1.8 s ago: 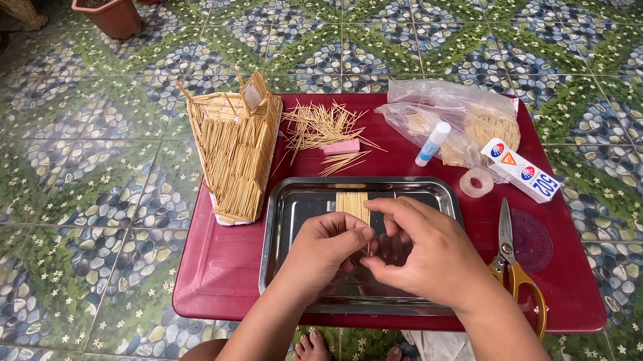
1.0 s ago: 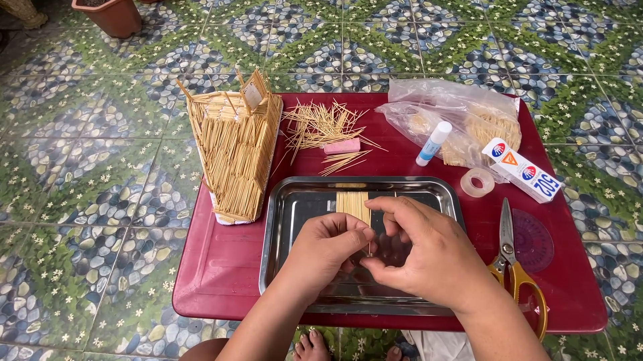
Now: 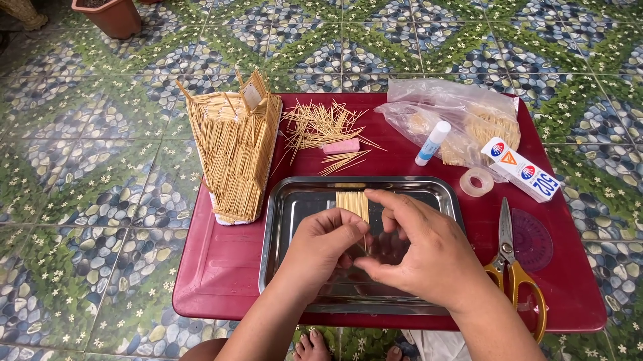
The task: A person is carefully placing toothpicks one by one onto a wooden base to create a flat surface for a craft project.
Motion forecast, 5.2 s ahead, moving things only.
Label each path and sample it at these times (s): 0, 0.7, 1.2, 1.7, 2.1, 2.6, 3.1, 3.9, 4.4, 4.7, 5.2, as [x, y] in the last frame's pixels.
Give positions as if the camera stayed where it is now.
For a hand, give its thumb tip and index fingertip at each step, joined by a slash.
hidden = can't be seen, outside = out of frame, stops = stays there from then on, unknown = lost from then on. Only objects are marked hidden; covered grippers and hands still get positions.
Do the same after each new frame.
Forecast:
single wooden toothpick: [364, 231] [360, 206] [390, 198] [381, 201] [376, 205] [369, 212] stops
left hand: [365, 224]/[360, 233] [357, 203]/[352, 211] [369, 214]/[371, 213] [349, 206]/[354, 193] [356, 218]/[364, 201] [355, 229]/[367, 205] [355, 230]/[365, 205] [352, 231]/[361, 206] [352, 230]/[361, 208] [352, 231]/[361, 207] [354, 229]/[367, 206]
right hand: [363, 265]/[368, 195] [380, 212]/[381, 210] [411, 203]/[407, 214] [394, 205]/[403, 224] [386, 215]/[396, 231] [377, 221]/[392, 237] [377, 224]/[389, 238] [374, 224]/[385, 240] [373, 224]/[386, 242] [374, 225]/[385, 244] [375, 238]/[382, 241]

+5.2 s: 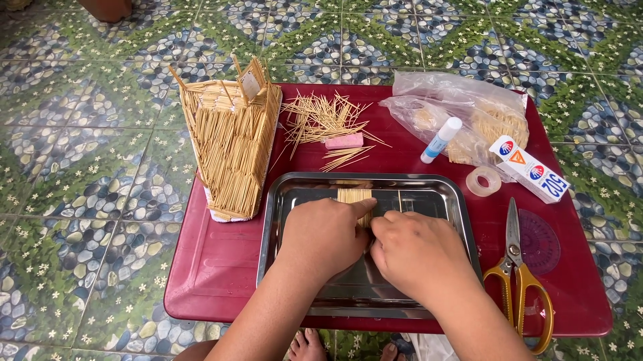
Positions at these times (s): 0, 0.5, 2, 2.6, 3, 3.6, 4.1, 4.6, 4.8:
left hand: [358, 229]/[371, 204] [360, 221]/[373, 197] [359, 219]/[371, 197] [355, 226]/[371, 196] [362, 224]/[369, 195] [326, 196]/[351, 194] [366, 207]/[376, 195] [378, 207]/[381, 213] [381, 211]/[383, 219]
right hand: [379, 238]/[386, 241] [386, 248]/[388, 248] [383, 242]/[387, 246] [381, 241]/[387, 247] [385, 243]/[390, 245] [413, 216]/[400, 204] [392, 218]/[390, 187] [369, 252]/[374, 194] [376, 242]/[374, 198]

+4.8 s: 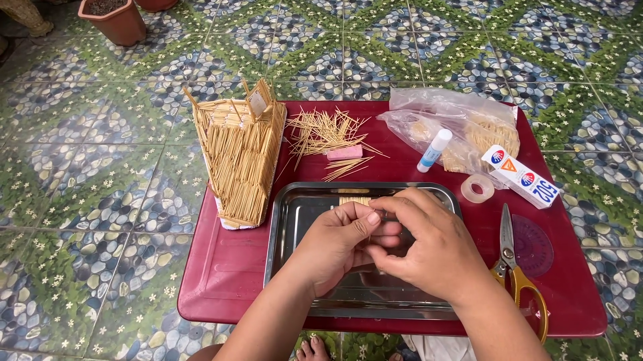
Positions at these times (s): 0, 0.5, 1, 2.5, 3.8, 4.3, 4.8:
single wooden toothpick: [370, 229] [378, 222] [383, 227] hidden [377, 229] stops
left hand: [377, 216]/[379, 224] [378, 220]/[379, 229] [377, 214]/[373, 222] [389, 247]/[382, 251] [382, 232]/[375, 237] [383, 233]/[373, 240] [383, 231]/[375, 235]
right hand: [373, 245]/[369, 204] [381, 227]/[377, 217] [388, 239]/[393, 235] [381, 229]/[382, 230] [373, 265]/[373, 200] [374, 264]/[371, 205] [373, 261]/[374, 210]

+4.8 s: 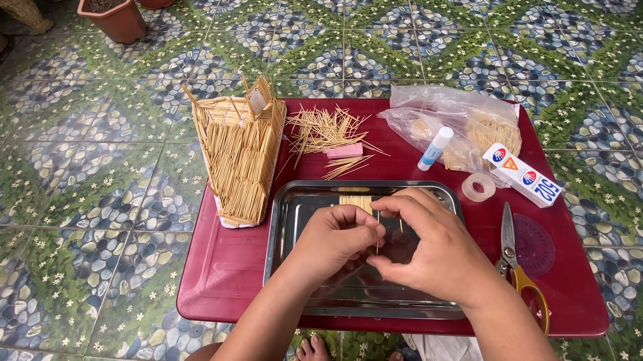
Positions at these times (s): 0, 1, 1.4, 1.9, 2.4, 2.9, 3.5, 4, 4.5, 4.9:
single wooden toothpick: [378, 232] [377, 231] [376, 229] [371, 222] [366, 209] [398, 214] [377, 209] [373, 217] stops
left hand: [384, 230]/[376, 234] [382, 229]/[376, 235] [381, 226]/[373, 231] [375, 215]/[365, 225] [369, 202]/[362, 214] [359, 219]/[357, 223] [359, 226]/[360, 215] [360, 236]/[367, 210] [362, 241]/[369, 213] [361, 243]/[367, 213]
right hand: [373, 261]/[375, 209] [377, 261]/[379, 210] [377, 256]/[378, 204] [371, 244]/[380, 203] [372, 220]/[380, 223] [408, 203]/[408, 211] [386, 216]/[392, 226] [379, 226]/[394, 241] [376, 231]/[391, 243] [374, 231]/[388, 243]

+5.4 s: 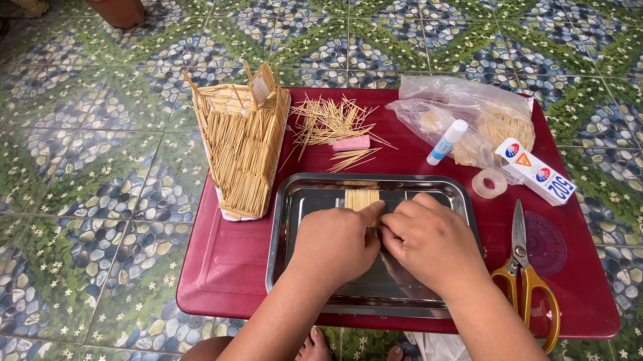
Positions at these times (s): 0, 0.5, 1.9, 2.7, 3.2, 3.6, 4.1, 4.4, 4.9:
left hand: [369, 238]/[374, 208] [369, 237]/[373, 207] [371, 239]/[373, 208] [366, 235]/[377, 201] [372, 250]/[361, 251] [372, 252]/[364, 254] [377, 256]/[367, 247] [374, 257]/[366, 248] [370, 254]/[365, 245]
right hand: [381, 226]/[396, 238] [380, 225]/[395, 238] [387, 232]/[396, 243] [388, 239]/[393, 238] [393, 239]/[395, 241] [393, 238]/[393, 237] [387, 228]/[386, 230] [384, 221]/[387, 225] [390, 214]/[390, 215]

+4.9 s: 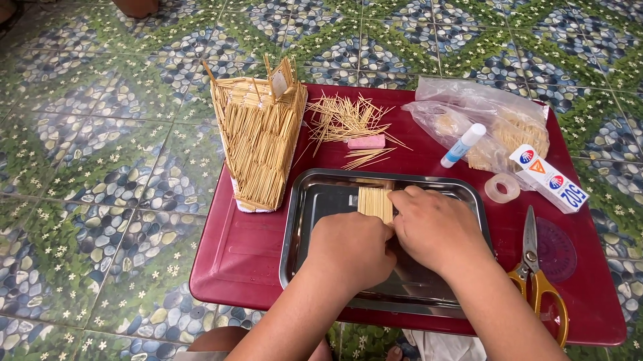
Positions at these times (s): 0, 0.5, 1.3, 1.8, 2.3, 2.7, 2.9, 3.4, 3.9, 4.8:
left hand: [384, 252]/[378, 243] [383, 253]/[381, 242] [378, 242]/[380, 220] [380, 243]/[383, 222] [384, 238]/[385, 219] [385, 240]/[383, 223] [388, 240]/[382, 226] [387, 240]/[377, 233] [379, 236]/[374, 241] [388, 236]/[377, 235]
right hand: [404, 213]/[403, 215] [398, 213]/[400, 212] [412, 206]/[397, 206] [414, 204]/[397, 202] [415, 201]/[395, 203] [414, 204]/[397, 209] [414, 204]/[396, 207] [411, 207]/[397, 213] [404, 212]/[403, 224] [412, 206]/[395, 202]

